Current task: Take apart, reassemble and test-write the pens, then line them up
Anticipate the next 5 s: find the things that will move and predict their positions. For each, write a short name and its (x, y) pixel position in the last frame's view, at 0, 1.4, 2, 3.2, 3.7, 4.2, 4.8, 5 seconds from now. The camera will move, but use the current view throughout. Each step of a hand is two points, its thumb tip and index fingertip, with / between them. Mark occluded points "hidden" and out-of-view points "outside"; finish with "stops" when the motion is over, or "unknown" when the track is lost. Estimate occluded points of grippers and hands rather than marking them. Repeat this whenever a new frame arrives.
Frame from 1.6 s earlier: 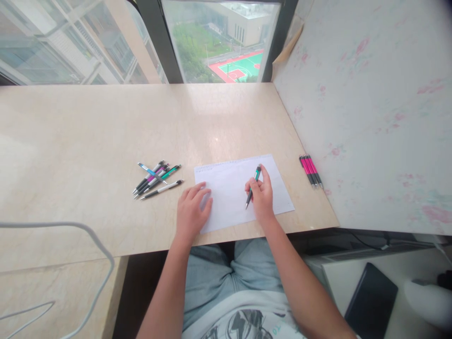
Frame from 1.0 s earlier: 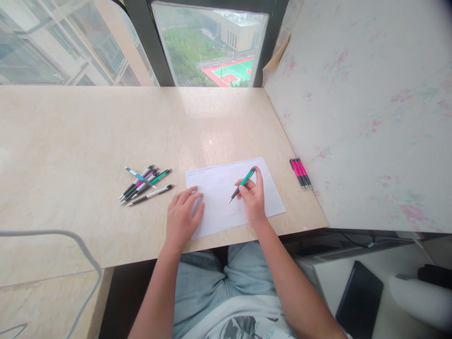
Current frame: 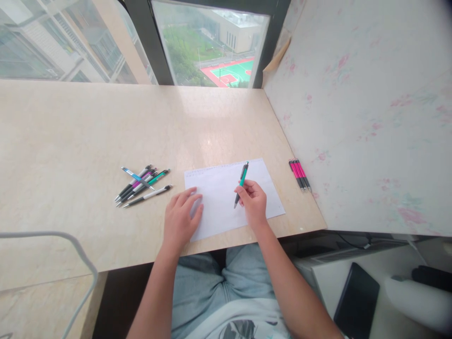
green pen with black grip: (242, 185) (285, 173) (288, 170) (288, 170) (291, 176) stops
white pen barrel with black clip: (151, 195) (151, 195) (151, 195) (151, 195) (151, 195) (151, 195) (151, 205) (153, 203)
left hand: (199, 205)/(200, 198) (198, 206)/(200, 199) (198, 206)/(200, 199) (199, 207)/(200, 199) (197, 208)/(200, 201) (170, 205)/(172, 200) (141, 208)/(147, 200) (143, 208)/(149, 206)
right hand: (235, 188)/(237, 185) (290, 180)/(290, 183) (292, 177)/(295, 179) (293, 178)/(294, 179) (271, 189)/(270, 192) (250, 206)/(249, 208) (254, 205)/(253, 206) (255, 204)/(253, 206)

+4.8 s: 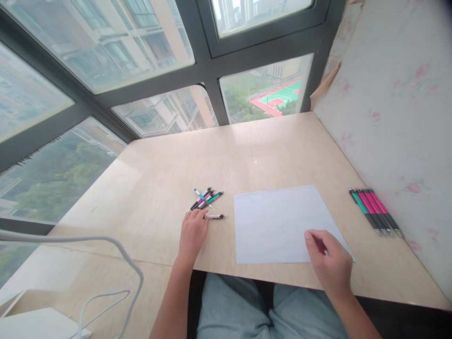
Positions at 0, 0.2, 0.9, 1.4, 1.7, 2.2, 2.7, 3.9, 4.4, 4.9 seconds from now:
white pen barrel with black clip: (213, 217) (214, 215) (250, 227) (254, 234) (254, 235) (263, 231) (265, 208) (264, 214) stops
left hand: (207, 218)/(210, 212) (208, 218)/(211, 217) (258, 230)/(252, 224) (260, 236)/(255, 230) (253, 235)/(251, 229) (261, 233)/(260, 228) (265, 208)/(265, 208) (264, 214)/(266, 212) (263, 214)/(264, 211) (261, 213)/(263, 210)
right hand: (308, 235)/(307, 237) (309, 235)/(307, 236) (286, 231)/(277, 231) (271, 237)/(269, 240) (271, 238)/(269, 239) (289, 223)/(280, 224) (289, 203)/(282, 204) (291, 213)/(293, 226) (291, 218)/(292, 225) (290, 216)/(289, 217)

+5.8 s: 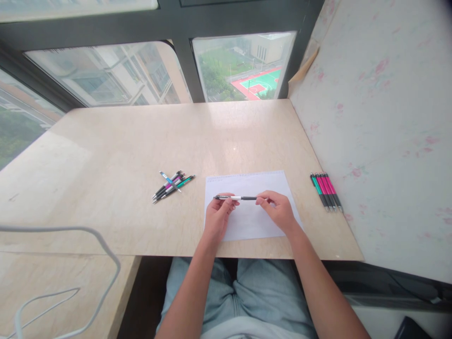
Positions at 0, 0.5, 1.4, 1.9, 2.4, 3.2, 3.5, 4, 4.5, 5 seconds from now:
white pen barrel with black clip: (230, 198) (230, 197) (224, 197) (219, 198) (214, 198) (210, 197) (212, 197) (216, 198) (222, 200) (219, 198)
black pen grip section: hidden hidden (261, 195) (233, 196) (188, 205) (244, 190) (249, 185) (240, 189) (240, 189) (253, 188)
thin ink refill: hidden hidden (250, 196) (244, 194) (230, 197) (229, 194) (231, 195) (237, 197) (241, 204) (239, 201)
left hand: (231, 199)/(233, 195) (231, 198)/(233, 196) (227, 197)/(228, 195) (220, 198)/(223, 196) (214, 199)/(218, 196) (209, 197)/(213, 196) (212, 197)/(216, 195) (217, 198)/(220, 196) (229, 202)/(231, 199) (224, 199)/(225, 197)
right hand: (259, 199)/(257, 204) (260, 199)/(257, 199) (275, 194)/(274, 192) (270, 193)/(270, 190) (257, 198)/(257, 193) (269, 191)/(270, 189) (272, 189)/(271, 189) (266, 193)/(267, 190) (251, 208)/(248, 208) (263, 194)/(261, 193)

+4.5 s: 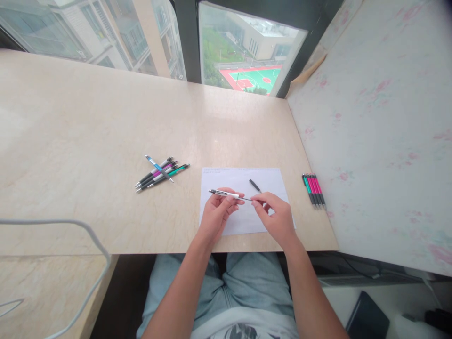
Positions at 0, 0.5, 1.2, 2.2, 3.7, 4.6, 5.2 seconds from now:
black pen grip section: (255, 186) (256, 183) (262, 179) (261, 180) (263, 179) stops
right hand: (256, 203)/(251, 203) (261, 190)/(258, 188) (264, 186)/(265, 184) (263, 188)/(266, 182) (264, 186)/(267, 186) (266, 194)/(259, 194) (266, 183)/(267, 184)

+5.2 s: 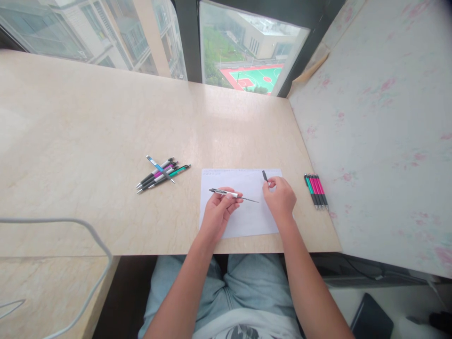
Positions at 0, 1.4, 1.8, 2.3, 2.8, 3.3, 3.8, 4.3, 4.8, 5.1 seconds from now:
white pen barrel with black clip: (225, 192) (225, 193) (218, 192) (218, 191) (227, 195) (221, 193) (223, 192) (235, 199) (232, 197) (228, 196)
thin ink refill: (248, 200) (248, 199) (244, 199) (243, 196) (249, 203) (256, 188) (253, 182) (253, 180) stops
left hand: (233, 194)/(233, 192) (233, 194)/(233, 192) (227, 194)/(225, 191) (227, 193)/(226, 191) (237, 197)/(237, 194) (230, 194)/(229, 191) (231, 194)/(232, 192) (244, 203)/(244, 200) (243, 201)/(242, 199) (236, 198)/(236, 197)
right hand: (267, 183)/(268, 184) (266, 188)/(261, 190) (259, 206)/(255, 209) (258, 183)/(257, 183) (258, 207)/(253, 208) (264, 199)/(261, 199) (258, 196)/(255, 195) (249, 199)/(245, 195) (256, 195)/(250, 193) (256, 183)/(251, 186)

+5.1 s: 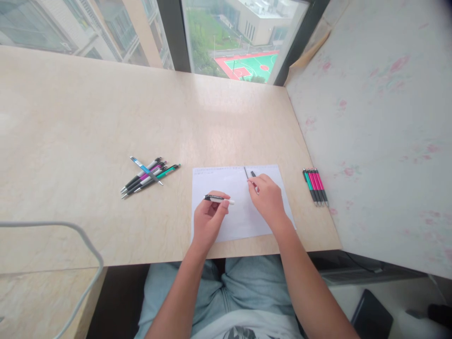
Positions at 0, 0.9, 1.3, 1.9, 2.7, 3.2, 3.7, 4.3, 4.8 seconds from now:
white pen barrel with black clip: (219, 200) (221, 193) (222, 201) (235, 193) (232, 180) (232, 180) (232, 180) (232, 180) (232, 173)
left hand: (228, 201)/(229, 200) (228, 201)/(213, 180) (228, 211)/(217, 192) (235, 223)/(226, 195) (215, 225)/(213, 207) (218, 244)/(225, 231) (234, 276)/(245, 279) (238, 185)/(231, 181) (233, 182)/(233, 185)
right hand: (251, 183)/(247, 185) (246, 205)/(241, 200) (239, 215)/(234, 209) (235, 198)/(236, 196) (242, 181)/(242, 173) (290, 209)/(281, 200) (289, 260)/(280, 257) (256, 210)/(253, 217) (257, 194)/(253, 192)

